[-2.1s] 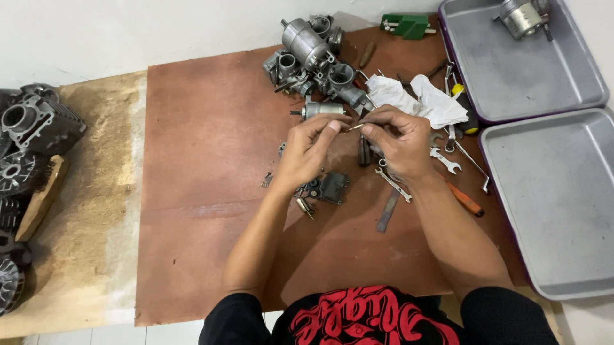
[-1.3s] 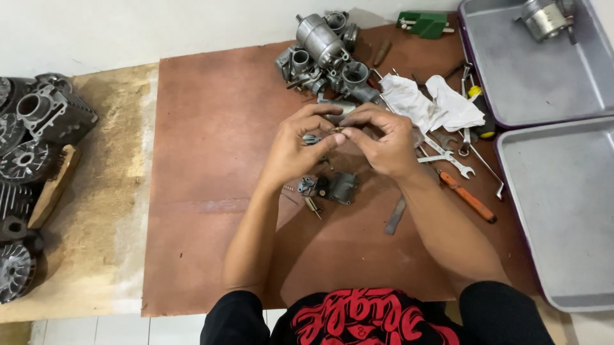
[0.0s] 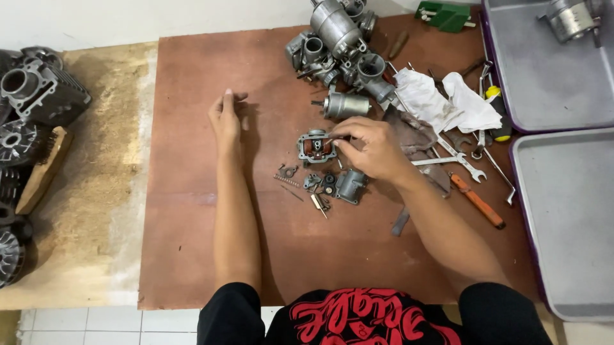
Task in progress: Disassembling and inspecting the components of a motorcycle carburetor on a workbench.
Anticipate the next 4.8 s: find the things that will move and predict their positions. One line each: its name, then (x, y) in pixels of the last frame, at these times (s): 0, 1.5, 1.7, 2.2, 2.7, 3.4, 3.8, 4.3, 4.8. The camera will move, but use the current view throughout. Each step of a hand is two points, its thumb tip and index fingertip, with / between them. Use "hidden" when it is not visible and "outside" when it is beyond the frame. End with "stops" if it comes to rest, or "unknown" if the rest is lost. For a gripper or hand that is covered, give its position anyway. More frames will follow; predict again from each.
small brass jet: (331, 140) (316, 143) (317, 142) (320, 143) hidden hidden hidden hidden hidden
left hand: (226, 91)/(244, 98) (242, 94)/(250, 101) stops
right hand: (337, 140)/(333, 136) (322, 148)/(316, 140) (322, 143)/(318, 139) (326, 143)/(321, 139) (358, 134)/(354, 130) (409, 161)/(412, 158) (347, 196)/(344, 189) (406, 158)/(408, 151) (463, 148)/(462, 138)

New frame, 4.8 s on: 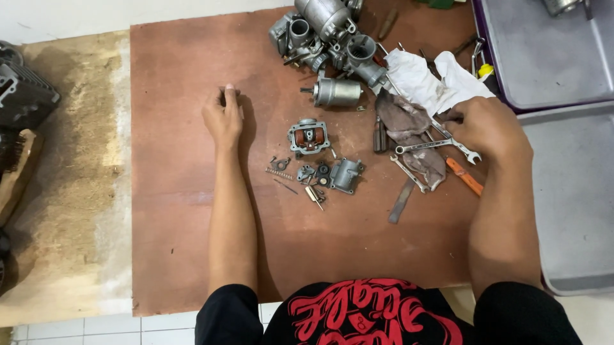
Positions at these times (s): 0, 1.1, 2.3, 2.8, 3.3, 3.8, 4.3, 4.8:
dirty brown rag: (411, 134) (411, 134) (428, 107) (448, 97) (430, 88) stops
small red and clear screwdriver: hidden hidden (435, 157) (435, 157) (421, 150) (408, 144) (396, 139) (407, 146)
left hand: (228, 86)/(237, 94) (228, 84)/(236, 92) (230, 85)/(239, 93) (229, 85)/(236, 92) (231, 86)/(240, 92) (252, 87)/(257, 93) (291, 92)/(298, 94) (308, 105)/(319, 104)
right hand: (454, 132)/(453, 121) (480, 107)/(483, 95) (432, 103)/(434, 95) (446, 98)/(454, 78) (399, 138)/(406, 128) (398, 143)/(402, 134) (405, 138)/(398, 134) (405, 123)/(402, 113)

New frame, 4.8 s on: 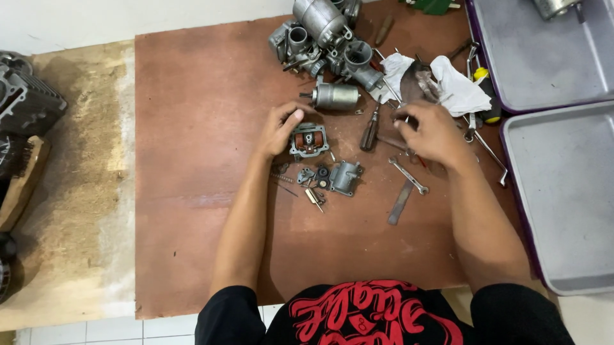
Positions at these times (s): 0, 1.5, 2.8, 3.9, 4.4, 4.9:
small red and clear screwdriver: (403, 149) (358, 101) (313, 119) (310, 127) stops
right hand: (400, 126)/(397, 117) (357, 102)/(367, 70) (309, 126)/(312, 98) (319, 125)/(305, 111) stops

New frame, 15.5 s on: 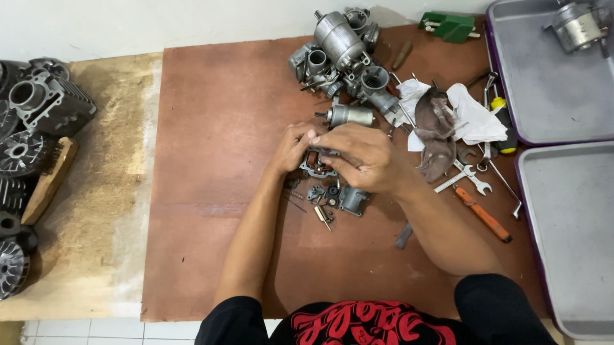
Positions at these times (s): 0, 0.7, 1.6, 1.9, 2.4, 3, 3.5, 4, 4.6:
small red and clear screwdriver: (324, 152) (325, 153) (327, 153) (355, 125) (346, 164) (345, 173) (346, 157) (355, 154) (358, 162)
left hand: (315, 127)/(320, 143) (317, 187)/(330, 153) (319, 184)/(327, 152) (320, 188)/(335, 149) (318, 191)/(333, 152) (320, 198)/(335, 154) (319, 183)/(336, 138) (321, 189)/(338, 147) (323, 188)/(340, 148)
right hand: (326, 156)/(315, 143) (326, 152)/(316, 136) (326, 148)/(314, 134) (358, 138)/(351, 114) (335, 185)/(342, 155) (337, 189)/(340, 162) (335, 178)/(338, 152) (356, 157)/(346, 145) (365, 169)/(366, 163)

